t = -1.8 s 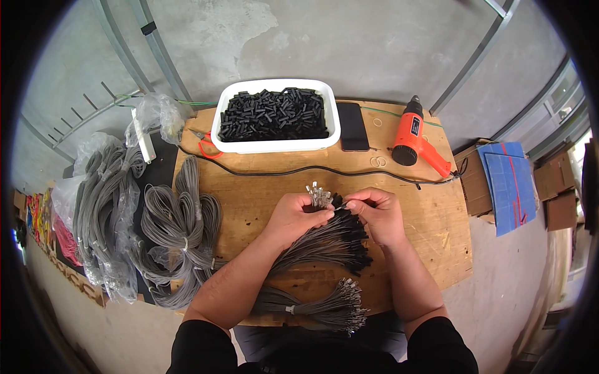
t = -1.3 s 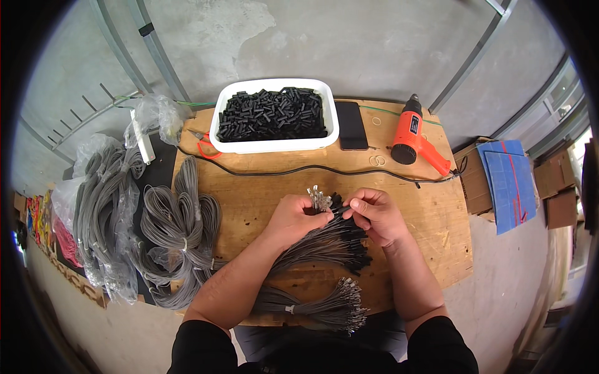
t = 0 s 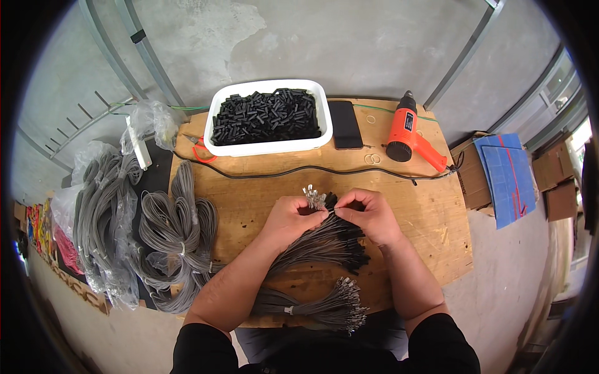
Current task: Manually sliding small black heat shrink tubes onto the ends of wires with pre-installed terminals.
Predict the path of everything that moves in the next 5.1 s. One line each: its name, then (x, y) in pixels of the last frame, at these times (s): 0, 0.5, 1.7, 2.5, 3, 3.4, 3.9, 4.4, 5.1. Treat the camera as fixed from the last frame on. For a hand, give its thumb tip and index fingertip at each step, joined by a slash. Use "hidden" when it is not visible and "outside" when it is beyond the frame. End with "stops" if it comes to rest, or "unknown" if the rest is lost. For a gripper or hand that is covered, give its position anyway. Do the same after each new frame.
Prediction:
small black heat shrink tube: hidden (360, 184) (340, 201) (338, 203) (337, 208) (338, 210) hidden hidden hidden
small black heat shrink tube: hidden hidden hidden hidden hidden hidden hidden (377, 179) (340, 201)
right hand: (341, 208)/(341, 204) (367, 182)/(361, 176) (346, 201)/(344, 196) (347, 204)/(345, 197) (349, 198)/(344, 201) (347, 203)/(344, 201) (341, 211)/(340, 207) (375, 183)/(377, 174) (347, 201)/(344, 194)

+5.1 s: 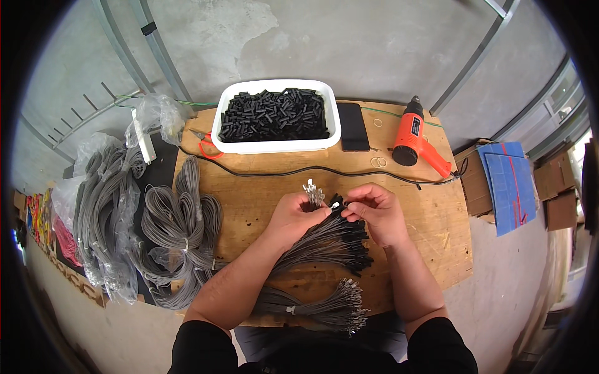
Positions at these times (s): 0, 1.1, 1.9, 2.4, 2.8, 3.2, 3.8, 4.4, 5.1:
right hand: (352, 203)/(350, 196) (350, 206)/(347, 200) (349, 208)/(347, 202) (350, 209)/(348, 205) (354, 206)/(352, 200) (359, 198)/(351, 201) (353, 204)/(347, 207) (365, 190)/(358, 196) outside

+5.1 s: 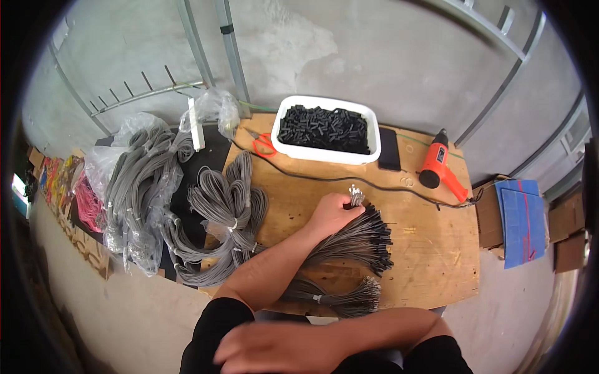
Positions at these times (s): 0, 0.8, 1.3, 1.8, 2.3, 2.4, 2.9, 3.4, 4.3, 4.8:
handful of black heat shrink tubes: hidden hidden hidden hidden hidden hidden (335, 129) (370, 128) (370, 128) (395, 157)
left hand: (363, 208)/(356, 208) (356, 203)/(352, 205) (355, 204)/(352, 206) (352, 205)/(350, 206) (367, 211)/(367, 211) (369, 209)/(370, 208) (374, 202)/(372, 208) (373, 201)/(369, 208) (369, 206)/(366, 207) (364, 207)/(363, 206)
right hand: outside/(239, 367) (224, 373)/(209, 362) (218, 363)/(201, 360) (200, 358)/(184, 351) (316, 149)/(310, 138) (332, 137)/(332, 121) (334, 136)/(333, 127) (362, 112)/(359, 114) (360, 112)/(357, 113) (389, 138)/(385, 141)

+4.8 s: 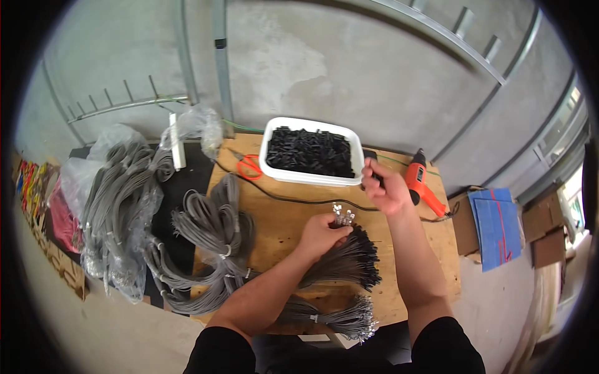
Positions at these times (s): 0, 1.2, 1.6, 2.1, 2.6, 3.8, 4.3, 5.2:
bundle of grey wires with metal terminals: (339, 252) (342, 257) (344, 260) (349, 265) (352, 266) stops
handful of black heat shrink tubes: (378, 180) (389, 233) (386, 236) (389, 231) (391, 254) (389, 253) (388, 253) (385, 263)
small black heat shrink tube: hidden hidden hidden (382, 219) (377, 244) (370, 251) stops
left hand: (350, 228)/(348, 227) (350, 235)/(348, 233) (352, 245)/(351, 242) (355, 254)/(353, 253) (362, 253)/(359, 252) (356, 254)/(354, 255) (357, 256)/(354, 255) (356, 257)/(347, 257)
right hand: (373, 162)/(369, 165) (388, 216)/(382, 212) (384, 222)/(378, 218) (389, 219)/(385, 212) (386, 239)/(381, 238) (374, 252)/(374, 244) (374, 250)/(372, 246) (380, 246)/(373, 249)

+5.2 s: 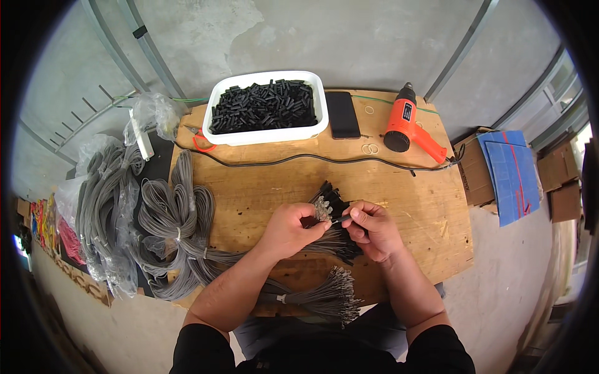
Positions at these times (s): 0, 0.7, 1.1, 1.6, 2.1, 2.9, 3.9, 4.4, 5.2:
handful of black heat shrink tubes: (364, 230) (362, 231) (363, 232) (373, 211) (365, 215) (389, 205) (386, 204) (371, 208) (369, 212)
small black heat shrink tube: hidden hidden hidden hidden hidden hidden (379, 186) (355, 201) (347, 216)
right hand: (355, 208)/(348, 212) (352, 212)/(346, 214) (351, 212)/(347, 213) (355, 209)/(351, 204) (345, 213)/(342, 213) (389, 186)/(385, 182) (386, 185)/(382, 180) (359, 204)/(355, 196) (353, 211)/(349, 205)

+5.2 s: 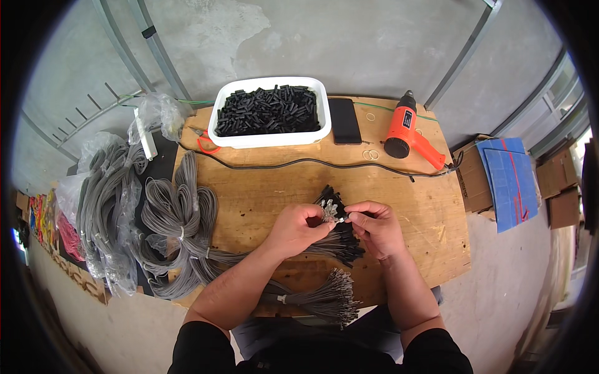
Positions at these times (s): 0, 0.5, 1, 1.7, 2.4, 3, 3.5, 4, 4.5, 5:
handful of black heat shrink tubes: (369, 216) (369, 218) (367, 224) (365, 232) (365, 220) (373, 213) (388, 211) (368, 229) (366, 219) (368, 218)
right hand: (353, 215)/(349, 209) (352, 220)/(349, 214) (360, 209)/(353, 207) (354, 214)/(348, 216) (347, 220)/(343, 214) (371, 200)/(361, 192) (391, 188)/(382, 188) (357, 212)/(352, 206) (351, 215)/(347, 208) (350, 218)/(347, 213)

